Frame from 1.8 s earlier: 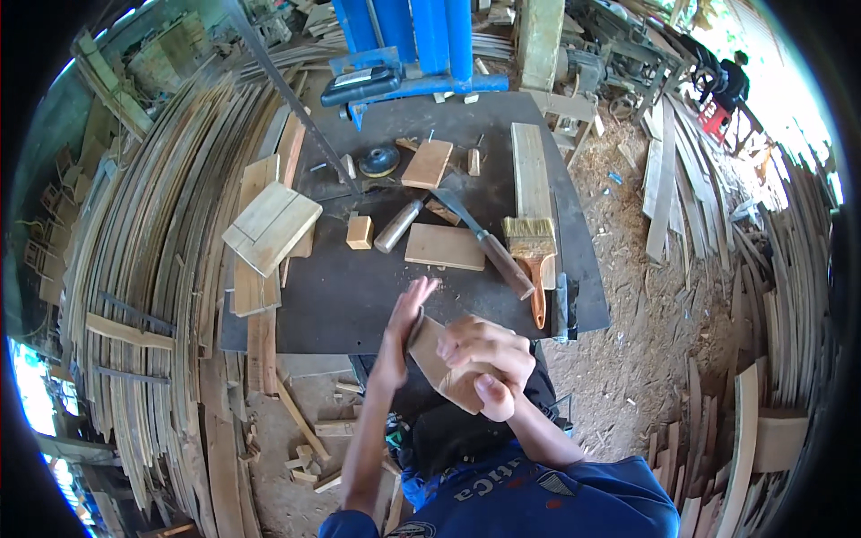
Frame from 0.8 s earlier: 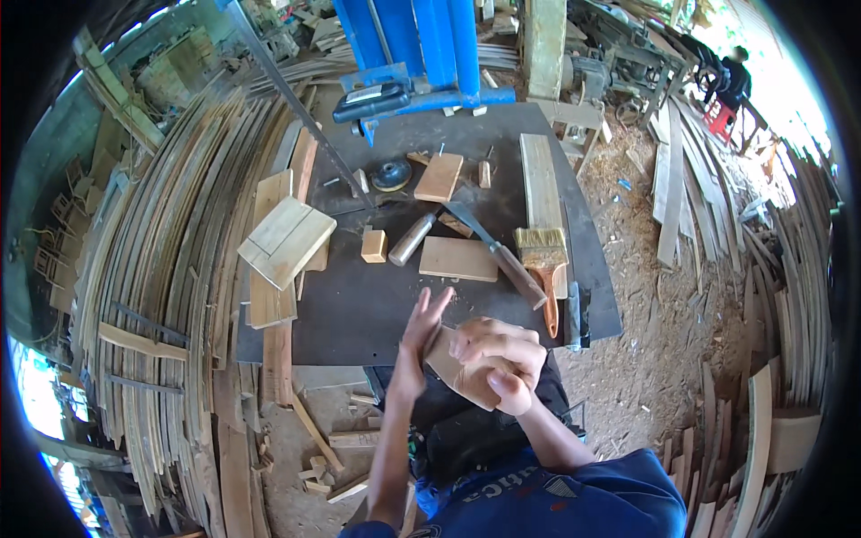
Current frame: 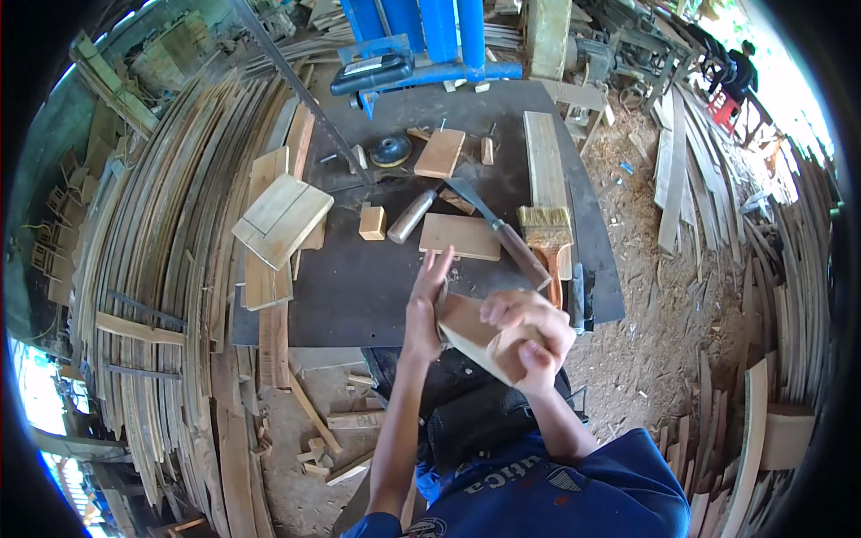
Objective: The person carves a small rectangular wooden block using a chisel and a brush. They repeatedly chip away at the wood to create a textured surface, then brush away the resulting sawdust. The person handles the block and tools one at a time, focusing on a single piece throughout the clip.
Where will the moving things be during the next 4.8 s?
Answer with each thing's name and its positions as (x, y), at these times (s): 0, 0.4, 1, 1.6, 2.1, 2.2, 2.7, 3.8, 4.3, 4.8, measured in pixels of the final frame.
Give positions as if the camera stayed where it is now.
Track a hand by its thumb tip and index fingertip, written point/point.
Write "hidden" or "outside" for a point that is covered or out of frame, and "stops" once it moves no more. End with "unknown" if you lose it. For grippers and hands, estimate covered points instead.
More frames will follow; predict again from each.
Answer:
long tapered wooden block: (478, 336) (502, 304) (532, 282) (522, 284) (524, 300) (527, 303) (534, 317) (428, 375) stops
round sandpaper disc: (440, 304) (462, 300) (443, 295) (428, 291) (551, 243) (543, 249) (566, 255) (452, 325) (444, 338) (438, 358)
left hand: (414, 298)/(439, 257) (470, 284)/(443, 240) (524, 276)/(514, 231) (408, 266)/(412, 267) (527, 282)/(524, 266) (520, 289)/(519, 274) (568, 356)/(548, 285) (388, 441)/(392, 411) (380, 449)/(389, 417) (376, 446)/(387, 417)
right hand: (519, 349)/(494, 324) (549, 305)/(539, 270) (606, 280)/(598, 254) (598, 272)/(597, 248) (540, 286)/(563, 222) (544, 295)/(558, 223) (578, 273)/(552, 274) (466, 328)/(453, 316) (471, 312)/(463, 321) (465, 320)/(457, 327)

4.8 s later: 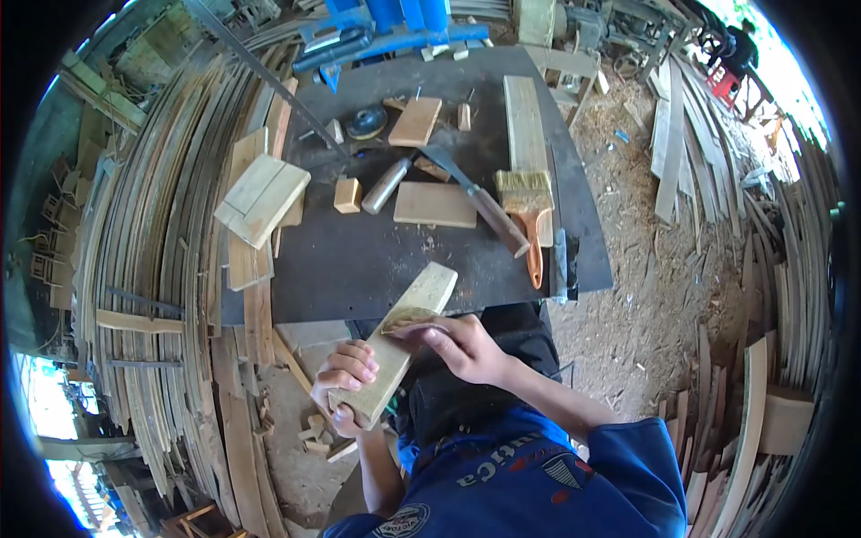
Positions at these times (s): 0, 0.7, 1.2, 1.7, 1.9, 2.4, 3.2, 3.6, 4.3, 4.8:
long tapered wooden block: (394, 344) (374, 316) (375, 263) (409, 258) (412, 248) (407, 244) (407, 258) (407, 232) (397, 221) (374, 244)
round sandpaper disc: (414, 327) (516, 150) (505, 142) stops
paintbrush with orange handle: (527, 213) (527, 213) (540, 214) (508, 268) (439, 360) (450, 360) (403, 390) (390, 415) (434, 474) (491, 448)
left hand: (345, 416)/(359, 387) (280, 348)/(295, 317) (326, 235)/(335, 221) (393, 207)/(410, 186) (385, 198)/(408, 180) (374, 178)/(407, 158) (365, 176)/(399, 157) (345, 160)/(402, 153) (353, 230)/(413, 207) (316, 251)/(401, 237)
right hand: (443, 288)/(436, 295) (519, 178)/(532, 153) (561, 230)/(569, 214) (524, 232)/(521, 218) (474, 343)/(451, 337) (485, 334)/(467, 331) (485, 297)/(465, 288) (467, 292)/(438, 291) (510, 331)/(492, 327) (518, 407)/(503, 399)

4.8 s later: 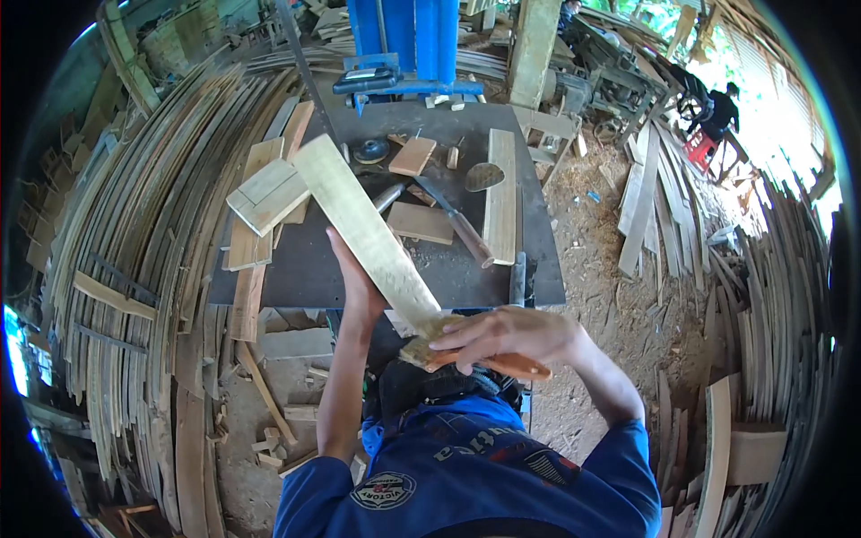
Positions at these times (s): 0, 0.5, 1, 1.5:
long tapered wooden block: (369, 235) (377, 241) (379, 254) (417, 297)
paintbrush with orange handle: (460, 352) (452, 316) (451, 361) (510, 162)
left hand: (322, 233)/(391, 233) (329, 250)/(389, 239) (364, 246)/(375, 229) (395, 294)/(408, 257)
right hand: (479, 372)/(466, 365) (469, 347)/(451, 342) (479, 374)/(467, 378) (519, 193)/(524, 198)

